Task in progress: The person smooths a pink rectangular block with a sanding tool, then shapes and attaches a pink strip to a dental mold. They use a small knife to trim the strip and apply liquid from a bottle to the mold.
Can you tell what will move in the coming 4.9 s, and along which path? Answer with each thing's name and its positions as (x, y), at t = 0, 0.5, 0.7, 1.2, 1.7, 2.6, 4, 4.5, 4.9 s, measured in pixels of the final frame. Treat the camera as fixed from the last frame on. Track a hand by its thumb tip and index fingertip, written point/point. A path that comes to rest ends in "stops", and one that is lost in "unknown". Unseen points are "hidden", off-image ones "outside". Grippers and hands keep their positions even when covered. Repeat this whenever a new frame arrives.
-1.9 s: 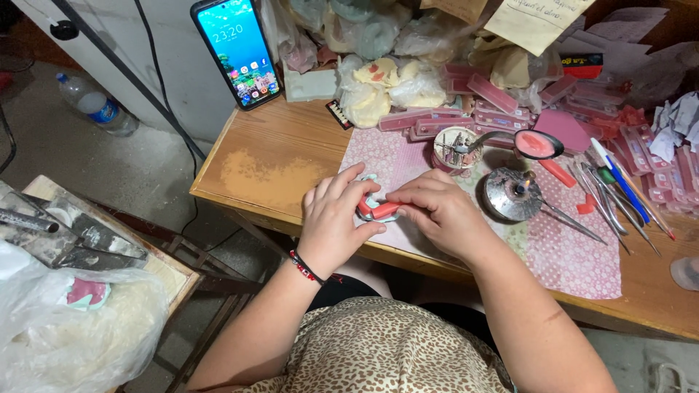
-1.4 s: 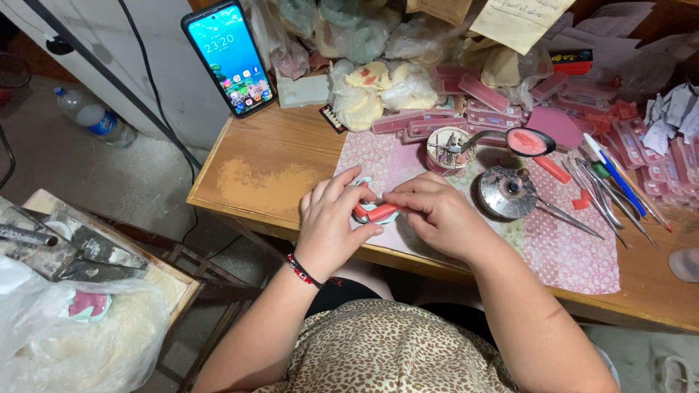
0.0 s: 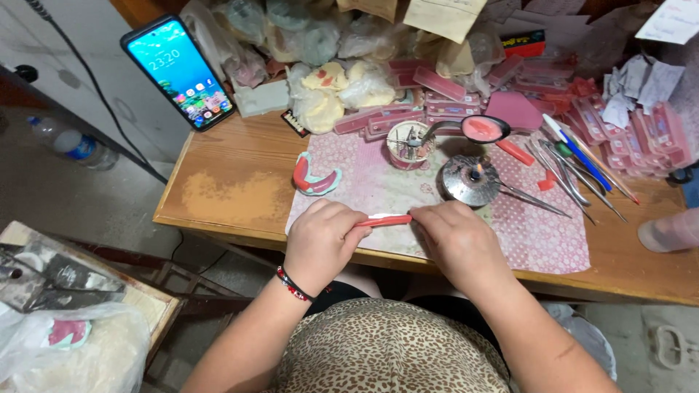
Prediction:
red wax strip: (382, 221) (367, 212) (370, 211) (371, 209) (372, 207) (384, 227) (414, 226) (421, 225) (426, 232)
small metal scalpel: (384, 215) (416, 225) (393, 224) (382, 218) (378, 215) (412, 210) stops
left hand: (366, 224)/(365, 221) (364, 220)/(356, 223) (368, 219)/(357, 221) (372, 213)/(356, 223) (371, 213)/(361, 217) (384, 228)/(385, 223) (430, 223)/(429, 216) (425, 225)/(424, 216) (429, 233)/(425, 227)
right hand: (420, 221)/(412, 214) (435, 242)/(438, 225) (407, 237)/(419, 234) (406, 244)/(393, 219) (406, 236)/(392, 219) (393, 225)/(383, 223) (428, 224)/(423, 230) (426, 239)/(429, 215) (430, 236)/(430, 225)

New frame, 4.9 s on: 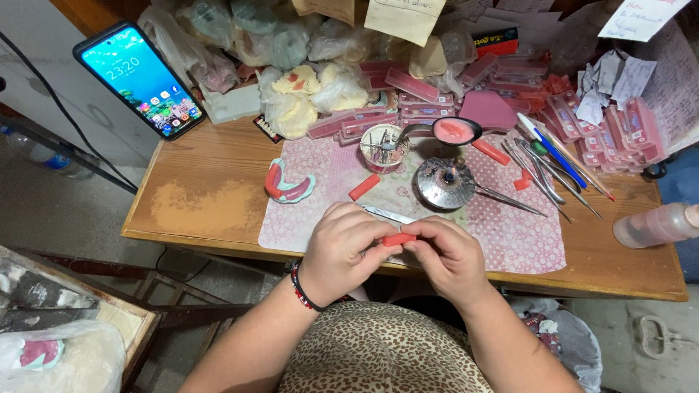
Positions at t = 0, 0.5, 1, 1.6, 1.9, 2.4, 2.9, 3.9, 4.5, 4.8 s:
red wax strip: (399, 239) (400, 241) (456, 175) (457, 173) (458, 175) (299, 187) (295, 192) stops
left hand: (400, 240)/(396, 234) (399, 243)/(394, 237) (373, 245)/(361, 220) (295, 238)/(278, 223) (275, 234)/(254, 219) (298, 222)/(261, 147) (300, 213)/(286, 185) (298, 207)/(287, 199) stops
right hand: (405, 242)/(404, 230) (405, 241)/(403, 233) (466, 181)/(479, 163) (464, 179)/(480, 162) (464, 182)/(480, 166) (307, 187)/(305, 174) (302, 190)/(300, 182) (295, 201)/(296, 194) stops

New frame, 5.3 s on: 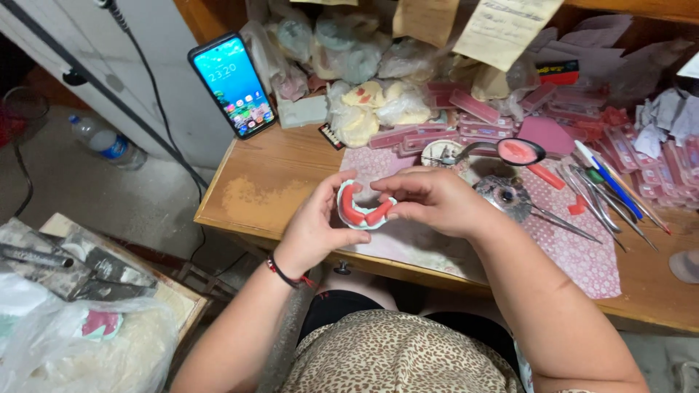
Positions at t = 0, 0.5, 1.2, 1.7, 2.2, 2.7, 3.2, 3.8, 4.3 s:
light blue horseshoe dental mold with red wax rim: (364, 209) (423, 208) (454, 200) (449, 204) (446, 204) (445, 206) (425, 196) (414, 186) (408, 182)
red wax strip: (378, 212) (440, 208) (472, 200) (467, 202) (463, 202) (463, 203) (448, 191) (434, 176) (428, 172)
translucent plastic bottle with nozzle: (686, 266) (686, 266) (527, 250) (487, 242) (495, 239) (491, 239) (472, 249) (458, 238) (459, 232)
left hand: (373, 245)/(352, 174) (438, 240)/(409, 181) (462, 232)/(436, 172) (455, 238)/(433, 176) (453, 237)/(429, 176) (452, 240)/(427, 179) (449, 222)/(398, 175) (435, 208)/(381, 173) (431, 203)/(377, 172)
right hand: (387, 215)/(376, 187) outside (521, 272)/(555, 232) (482, 264)/(518, 222) (490, 255)/(529, 219) (485, 257)/(521, 219) (459, 267)/(500, 230) (435, 253)/(475, 223) (441, 243)/(475, 220)

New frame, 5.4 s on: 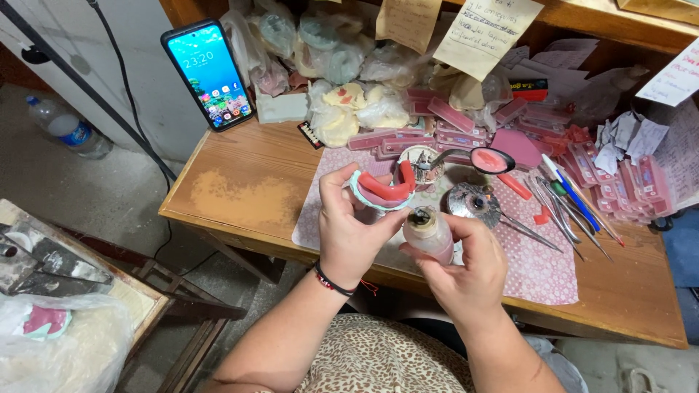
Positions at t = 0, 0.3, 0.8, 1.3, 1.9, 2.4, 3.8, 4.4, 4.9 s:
light blue horseshoe dental mold with red wax rim: (383, 189) (383, 190) (372, 187) (364, 187) (145, 174) (49, 172) (234, 174) stops
red wax strip: (405, 180) (406, 182) (395, 181) (387, 181) (167, 157) (87, 161) hidden hidden hidden
translucent plastic bottle with nozzle: (428, 236) (442, 232) (652, 268) (655, 284) hidden hidden hidden hidden hidden
left hand: (407, 212)/(355, 167) (404, 216)/(355, 170) (391, 212)/(352, 164) (365, 203)/(342, 160) (149, 195)/(109, 163) (44, 191)/outside (212, 186)/(223, 182) (212, 186)/(233, 185) (208, 184)/(228, 188)
right hand: (410, 242)/(438, 221) (424, 245)/(458, 217) (623, 260)/(671, 253) (644, 276)/(650, 290) (273, 251)/(293, 193) (110, 308)/(88, 270) (271, 173)/(252, 168) (279, 172)/(254, 172) (276, 174)/(255, 173)

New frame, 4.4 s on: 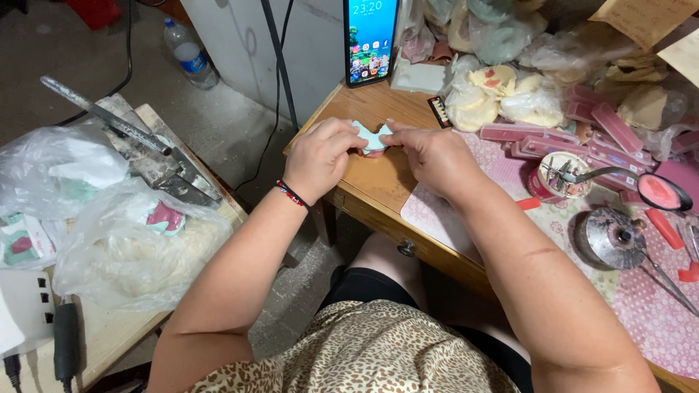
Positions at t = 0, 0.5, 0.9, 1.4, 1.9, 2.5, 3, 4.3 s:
light blue dental mold with dark pink plate: (165, 217) (165, 217) (165, 217) (165, 217) (165, 217) (165, 217) (165, 217) (127, 212)
left hand: (342, 145)/(362, 150) (340, 143)/(357, 151) (340, 143)/(355, 154) (340, 143)/(355, 155) (340, 148)/(361, 146) (339, 146)/(363, 148) (338, 180)/(353, 151) (132, 215)/(105, 202)
right hand: (410, 149)/(386, 142) (407, 150)/(386, 144) (406, 152)/(386, 145) (406, 154)/(384, 144) (408, 146)/(383, 137) (406, 148)/(382, 142) (415, 161)/(378, 120) (419, 253)/(412, 244)

